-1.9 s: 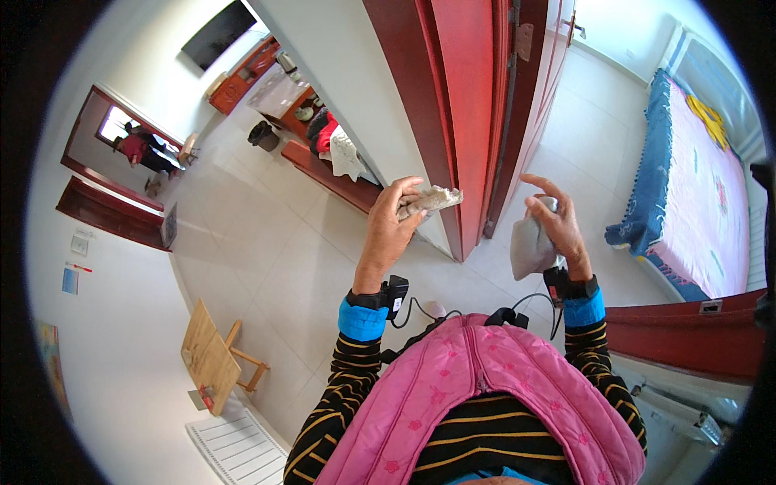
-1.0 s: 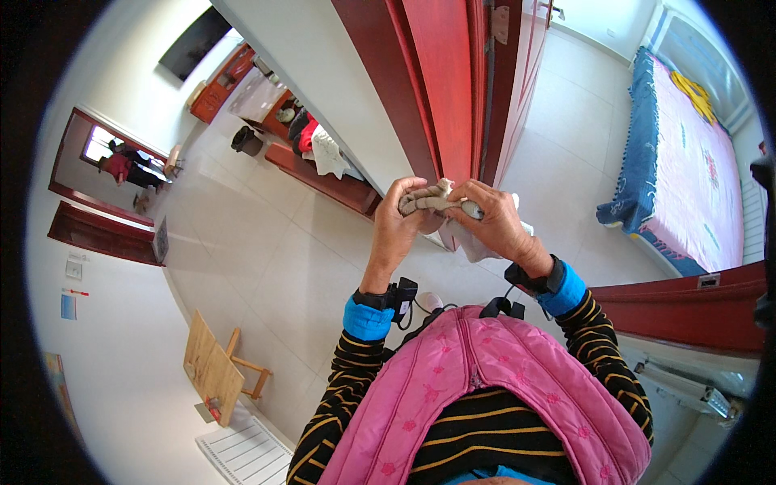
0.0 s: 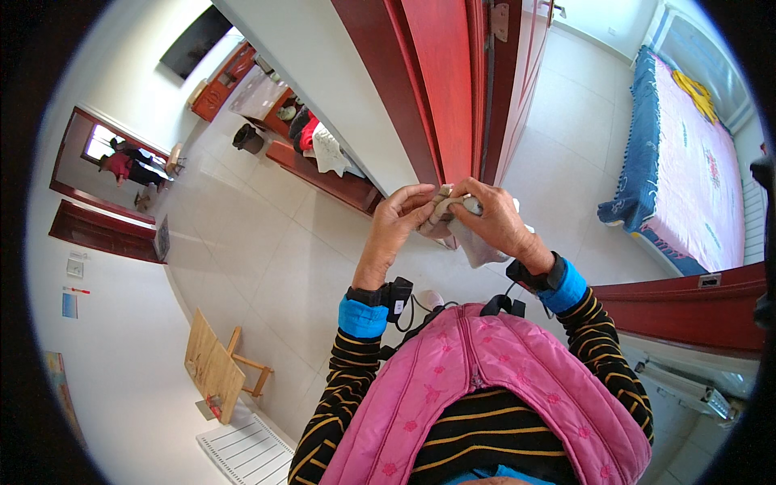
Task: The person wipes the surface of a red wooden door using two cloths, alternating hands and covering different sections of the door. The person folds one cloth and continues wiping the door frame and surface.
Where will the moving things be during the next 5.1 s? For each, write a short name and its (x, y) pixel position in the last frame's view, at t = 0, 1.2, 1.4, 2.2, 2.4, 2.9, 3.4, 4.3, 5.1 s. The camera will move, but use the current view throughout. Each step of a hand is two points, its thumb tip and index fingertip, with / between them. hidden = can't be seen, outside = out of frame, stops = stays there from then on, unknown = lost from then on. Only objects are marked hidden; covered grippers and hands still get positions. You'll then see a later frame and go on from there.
beige striped frayed cloth: (438, 212) (441, 214) (439, 213) (436, 202) (434, 206) (426, 198) (429, 192) (424, 195) (447, 197)
left hand: (429, 204)/(431, 190) (432, 203)/(438, 192) (431, 202)/(435, 192) (438, 214)/(436, 193) (432, 203)/(433, 196) (407, 187)/(418, 181) (418, 195)/(422, 180) (419, 209)/(413, 181) (423, 206)/(417, 185)
right hand: (456, 208)/(456, 196) (452, 210)/(442, 184) (455, 209)/(449, 192) (461, 195)/(460, 182) (461, 197)/(460, 183) (447, 213)/(443, 179) (451, 203)/(447, 195) (469, 186)/(466, 167) (466, 203)/(464, 190)

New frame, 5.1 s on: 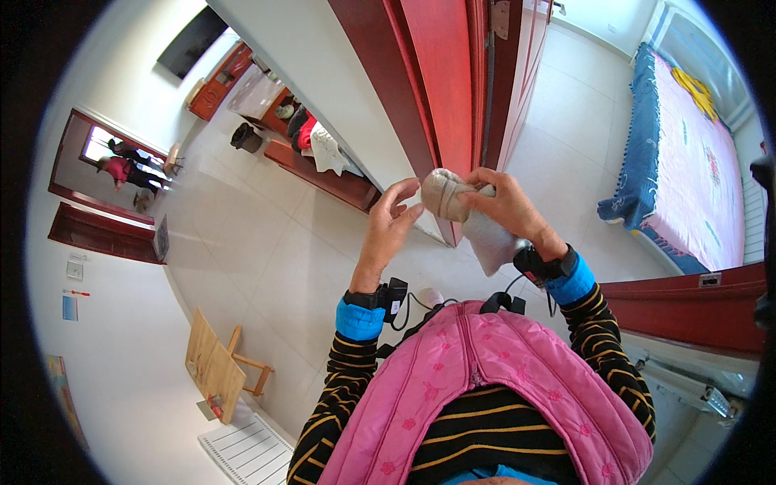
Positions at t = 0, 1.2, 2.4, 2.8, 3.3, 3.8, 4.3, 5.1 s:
beige striped frayed cloth: (446, 195) (424, 192) (412, 193) (414, 197) (424, 200) stops
plain grey cloth: (490, 238) (483, 240) (488, 240) (474, 253) (474, 249) (474, 254) (466, 245) (466, 240)
left hand: (422, 205)/(416, 184) (414, 203)/(417, 183) (379, 188)/(399, 177) (401, 197)/(412, 179) (411, 200)/(427, 181) (404, 198)/(412, 177) (404, 195)/(419, 174) (406, 198)/(416, 179)
right hand: (465, 201)/(463, 189) (450, 199)/(454, 184) (451, 196)/(457, 172) (437, 216)/(438, 201) (443, 210)/(436, 184) (440, 218)/(440, 198) (439, 205)/(440, 177) (448, 207)/(434, 173)

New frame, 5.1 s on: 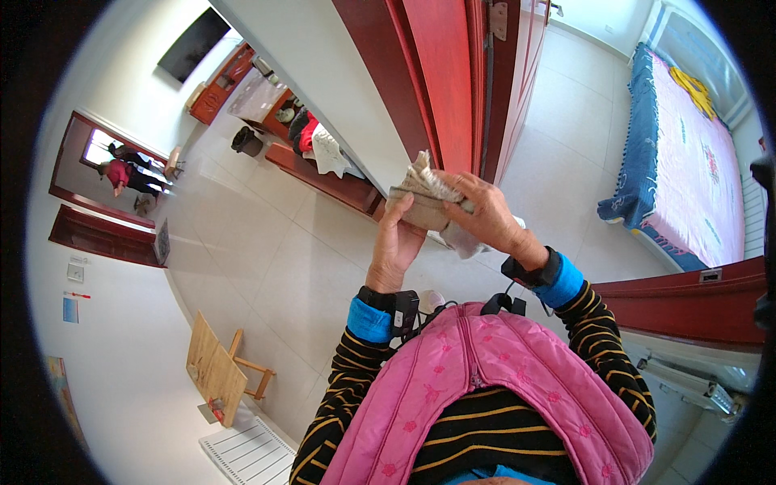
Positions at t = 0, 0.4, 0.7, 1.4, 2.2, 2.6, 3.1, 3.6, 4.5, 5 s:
beige striped frayed cloth: (423, 194) (435, 179) (428, 179) (321, 92) hidden outside (385, 28) (417, 115) (431, 158) (360, 120)
plain grey cloth: (468, 238) (471, 235) (474, 236) (541, 229) (571, 245) (562, 243) (555, 243) (551, 245) (551, 253) (553, 252)
left hand: (408, 196)/(417, 179) (419, 201)/(434, 176) (409, 186)/(427, 165) (316, 102)/(298, 78) unknown
right hand: (449, 205)/(436, 171) (460, 183)/(448, 166) (459, 187)/(447, 168) (555, 180)/(547, 174) (595, 203)/(586, 201) (582, 200)/(573, 198) (572, 201)/(563, 200) (569, 203)/(560, 203) (569, 209)/(560, 208) (572, 209)/(563, 208)

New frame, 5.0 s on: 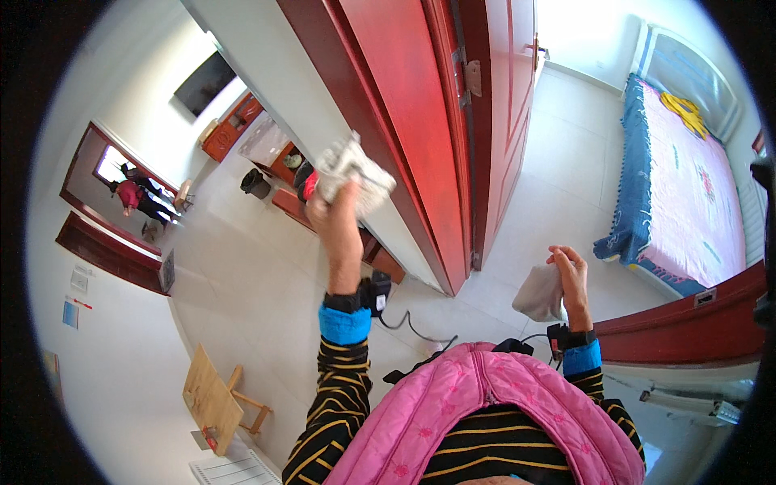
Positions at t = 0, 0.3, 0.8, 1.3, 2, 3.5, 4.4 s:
beige striped frayed cloth: (355, 176) (341, 95) (362, 133) (413, 192) (417, 201) (362, 175) (350, 116)
plain grey cloth: (540, 293) (538, 291) (532, 282) (516, 276) (514, 272) (528, 278) (532, 279)
left hand: (354, 182)/(345, 165) (344, 104)/(324, 86) (373, 139)/(349, 121) (416, 194)/(397, 181) (422, 204)/(403, 198) (358, 178)/(345, 164) (361, 124)/(334, 117)
right hand: (557, 251)/(549, 251) (557, 249)/(549, 248) (549, 240)/(541, 241) (526, 230)/(518, 232) (528, 226)/(520, 228) (551, 239)/(544, 239) (557, 242)/(551, 240)

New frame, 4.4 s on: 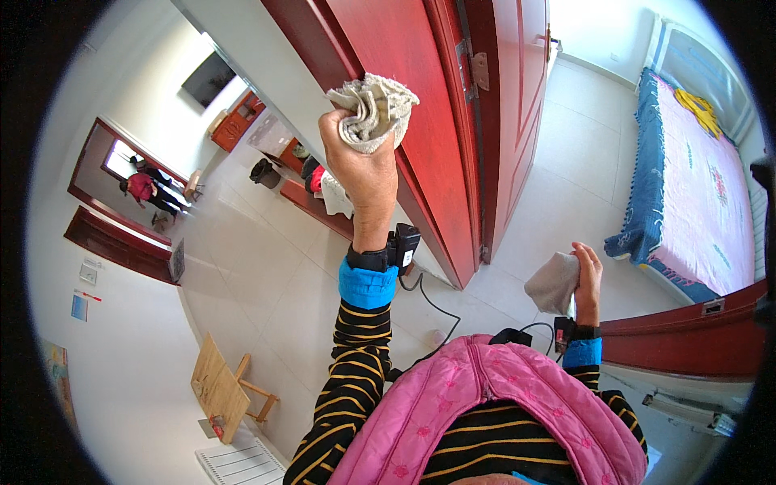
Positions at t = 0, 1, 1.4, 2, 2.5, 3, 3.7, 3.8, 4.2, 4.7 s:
beige striped frayed cloth: (373, 112) (401, 180) (404, 186) (414, 201) (405, 247) (410, 244) (424, 244) (427, 240) (417, 225) (335, 121)
plain grey cloth: (553, 284) (555, 285) (556, 285) (555, 285) (561, 290) (555, 285) (571, 298) (571, 298) (562, 291) (524, 255)
left hand: (386, 120)/(356, 113) (416, 179)/(391, 177) (415, 186)/(393, 185) (420, 204)/(402, 198) (405, 245)/(400, 237) (403, 237)/(403, 232) (415, 231)/(421, 232) (416, 229)/(422, 229) (409, 216)/(414, 212) (323, 139)/(323, 124)
right hand: (580, 247)/(573, 245) (583, 249)/(577, 246) (585, 250)/(579, 246) (588, 248)/(582, 244) (595, 255)/(589, 251) (588, 251)/(582, 247) (609, 269)/(604, 262) (608, 269)/(603, 263) (595, 258)/(589, 253) (543, 214)/(536, 212)

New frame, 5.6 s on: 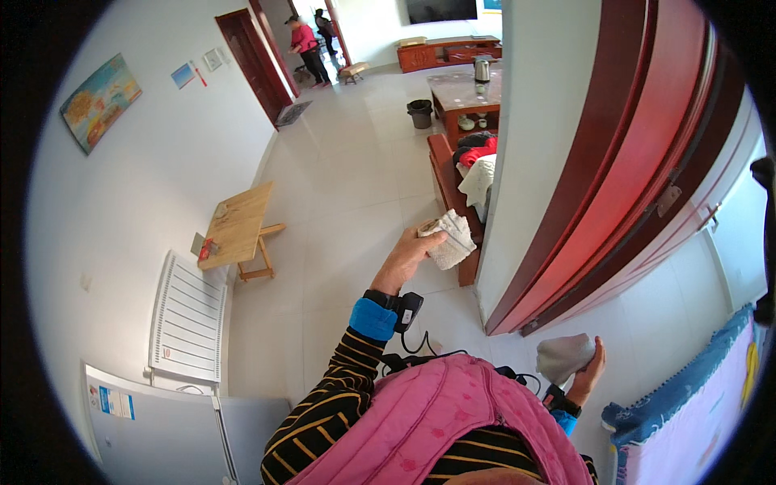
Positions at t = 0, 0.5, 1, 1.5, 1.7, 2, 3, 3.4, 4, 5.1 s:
beige striped frayed cloth: (449, 239) (490, 212) (519, 104) (566, 51) (571, 79) (566, 140) (561, 190) (558, 191) (557, 189) (516, 202)
plain grey cloth: (564, 358) (564, 369) (562, 372) (562, 379) (561, 376) (560, 371) (564, 379) (565, 382) (566, 384) (563, 393)
left hand: (446, 234)/(450, 226) (482, 205)/(488, 194) (517, 98)/(513, 81) (571, 36)/(574, 11) (576, 87)/(582, 61) (569, 154)/(578, 131) (561, 203)/(566, 184) (560, 204)/(564, 184) (559, 203)/(563, 182) (519, 210)/(525, 196)
right hand: (601, 344)/(597, 338) (599, 358)/(596, 351) (600, 368)/(598, 363) (600, 380)/(598, 375) (598, 375)/(597, 370) (598, 367)/(596, 362) (600, 375)/(600, 369) (602, 378)/(601, 373) (602, 381)/(601, 375) (598, 397)/(597, 392)

